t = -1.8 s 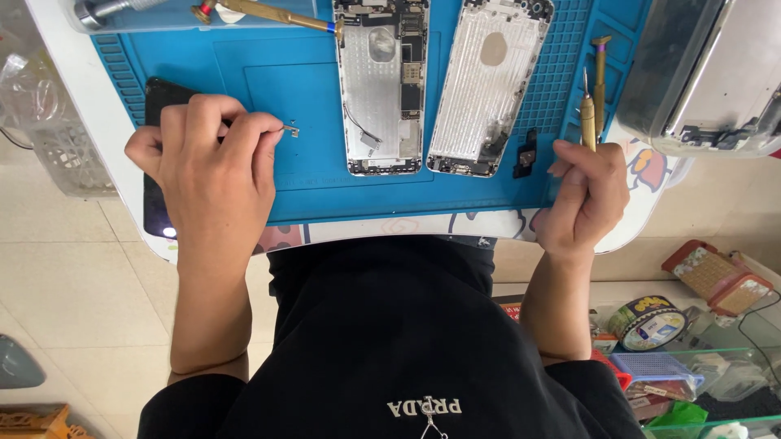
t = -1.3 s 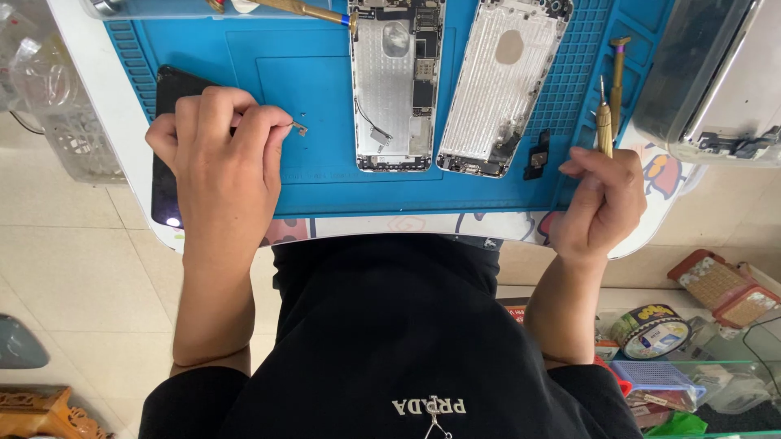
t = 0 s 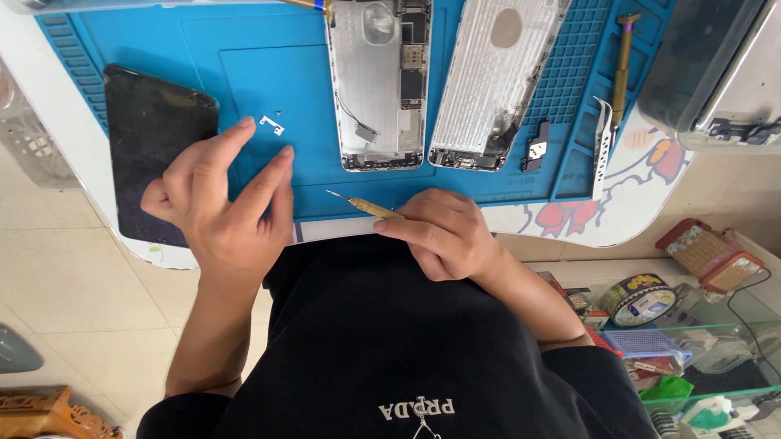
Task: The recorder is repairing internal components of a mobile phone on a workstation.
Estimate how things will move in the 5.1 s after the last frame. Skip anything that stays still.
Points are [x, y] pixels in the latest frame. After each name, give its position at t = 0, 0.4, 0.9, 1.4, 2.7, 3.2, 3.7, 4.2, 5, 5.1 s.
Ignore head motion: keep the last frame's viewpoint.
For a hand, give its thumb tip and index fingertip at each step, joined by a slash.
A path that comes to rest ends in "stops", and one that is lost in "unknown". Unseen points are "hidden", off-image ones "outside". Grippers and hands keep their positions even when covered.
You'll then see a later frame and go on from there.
gold precision screwdriver: [381, 212] [380, 211] [381, 212] [425, 232] [445, 240] [397, 250] [395, 249] [453, 216] [460, 206] [460, 206]
left hand: [283, 172]/[293, 152] [284, 161]/[275, 165] [298, 162]/[290, 163] [337, 178]/[333, 186] [274, 223]/[273, 210] [264, 262]/[278, 241] [270, 253]/[282, 238] [382, 207]/[366, 177] [397, 203]/[381, 179] [398, 202]/[383, 180]
right hand: [406, 236]/[382, 222] [405, 235]/[387, 223] [405, 236]/[392, 223] [449, 247]/[435, 243] [454, 240]/[458, 235] [408, 250]/[403, 247] [404, 250]/[399, 246] [460, 223]/[461, 207] [472, 208]/[465, 196] [472, 206]/[464, 194]

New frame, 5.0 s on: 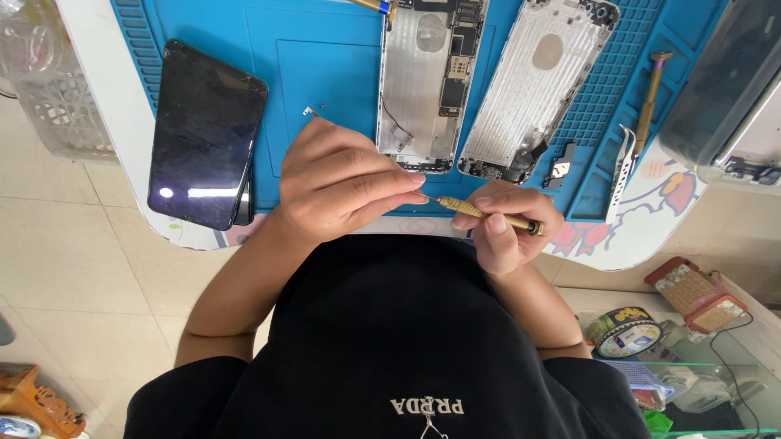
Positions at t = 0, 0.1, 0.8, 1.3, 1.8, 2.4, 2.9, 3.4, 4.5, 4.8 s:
gold precision screwdriver: [482, 212] [482, 212] [483, 213] [566, 221] [541, 232] [529, 232] stops
left hand: [426, 201]/[417, 175] [427, 200]/[418, 176] [425, 200]/[418, 180] [462, 217]/[462, 197] [473, 209]/[474, 191] [478, 215]/[477, 190] [476, 219]/[478, 196] [474, 219]/[478, 198] [477, 227]/[477, 204] [478, 226]/[478, 208]
right hand: [495, 215]/[487, 203] [495, 213]/[487, 202] [497, 214]/[488, 204] [585, 232]/[579, 219] [552, 242]/[551, 224] [538, 230]/[540, 222] stops

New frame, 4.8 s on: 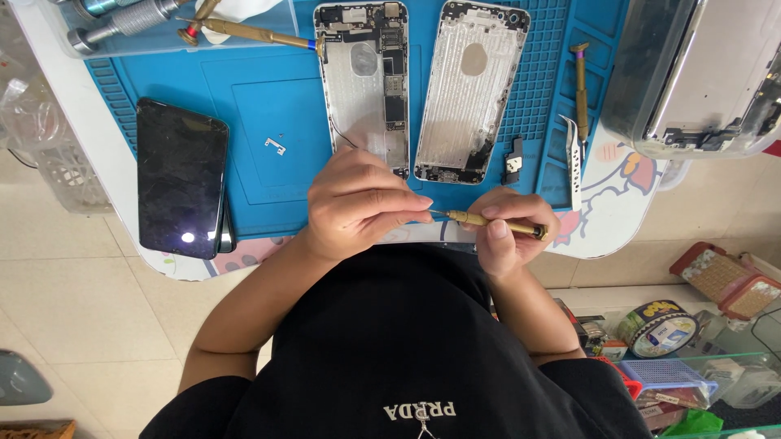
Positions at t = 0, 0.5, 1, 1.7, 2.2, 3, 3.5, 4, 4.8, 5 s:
gold precision screwdriver: [489, 222] [488, 223] [487, 223] [488, 223] [487, 222] [524, 210] [529, 206] [516, 209] stops
left hand: [431, 221]/[424, 203] [432, 222]/[424, 202] [432, 224]/[424, 202] [434, 222]/[422, 202] [434, 223]/[418, 193] [441, 193]/[454, 171] [440, 181]/[452, 168] stops
right hand: [496, 219]/[496, 210] [495, 220]/[496, 212] [493, 219]/[494, 211] [493, 219]/[493, 210] [493, 219]/[493, 210] [505, 210]/[521, 202] [512, 197]/[510, 187] [500, 195]/[500, 191] stops

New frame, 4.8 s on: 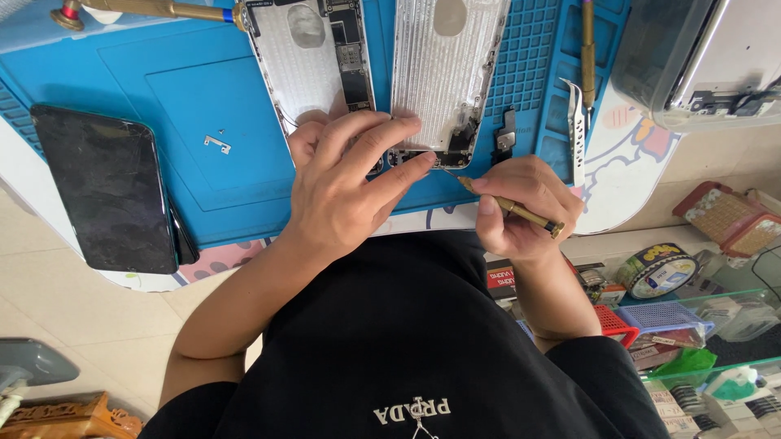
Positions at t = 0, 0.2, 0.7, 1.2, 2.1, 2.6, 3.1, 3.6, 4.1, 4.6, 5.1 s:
gold precision screwdriver: [505, 204] [504, 205] [501, 205] [500, 208] [534, 184] [510, 202] [508, 202] [502, 205] [492, 205] [490, 207] [484, 221]
left hand: [421, 172]/[430, 159] [420, 172]/[430, 161] [418, 172]/[429, 158] [416, 174]/[432, 159] [413, 178]/[429, 164] [411, 178]/[429, 164] [410, 176]/[428, 164] [411, 178]/[427, 167] [412, 180]/[427, 167] [449, 196]/[455, 173] [453, 197]/[458, 181]
right hand: [483, 186]/[487, 182] [483, 186]/[487, 182] [481, 186]/[484, 182] [476, 188]/[481, 182] [523, 175]/[517, 168] [486, 184]/[489, 176] [481, 187]/[487, 176] [474, 185]/[482, 178] [443, 192]/[475, 178] [437, 198]/[479, 184] [425, 243]/[493, 165]

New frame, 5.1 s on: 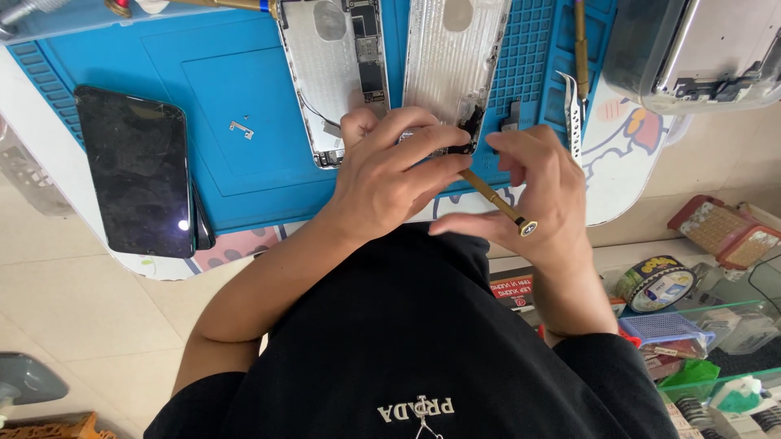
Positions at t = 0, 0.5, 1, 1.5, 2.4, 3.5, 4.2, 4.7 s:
gold precision screwdriver: [491, 195] [474, 191] [467, 183] [456, 175] [502, 188] [556, 101] [553, 95] [567, 88]
left hand: [461, 177]/[466, 161] [452, 179]/[454, 166] [431, 166]/[429, 147] [431, 163]/[430, 144] [433, 164]/[433, 147] [448, 161]/[474, 114] [414, 146]/[469, 114] [422, 140]/[467, 117]
right hand: [435, 218]/[499, 141] [493, 207]/[471, 186] [463, 202]/[474, 178] [455, 198]/[462, 170] [482, 184]/[485, 164] [498, 169]/[528, 101] [500, 161]/[522, 95] [499, 154]/[545, 77]

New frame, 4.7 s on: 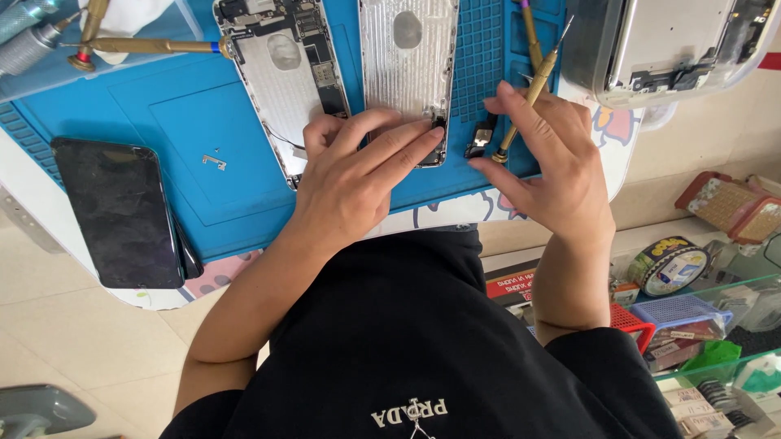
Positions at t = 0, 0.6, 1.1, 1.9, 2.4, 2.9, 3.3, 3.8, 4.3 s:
gold precision screwdriver: [531, 95] [470, 108] [474, 102] [515, 130] [528, 154] [515, 157] [529, 148] [479, 123] [482, 119]
black and silver phone speaker module: [482, 137] [436, 149] [437, 144] stops
left hand: [395, 158]/[434, 132] [405, 157]/[429, 125] [420, 168]/[434, 141] [422, 164]/[425, 144] stops
right hand: [474, 163]/[505, 88] [431, 168]/[441, 112] [439, 171]/[441, 109] [506, 137]/[504, 106] [520, 184]/[517, 161] [525, 157]/[496, 150] [495, 181]/[500, 164] [444, 151]/[467, 153] [462, 149]/[460, 147]

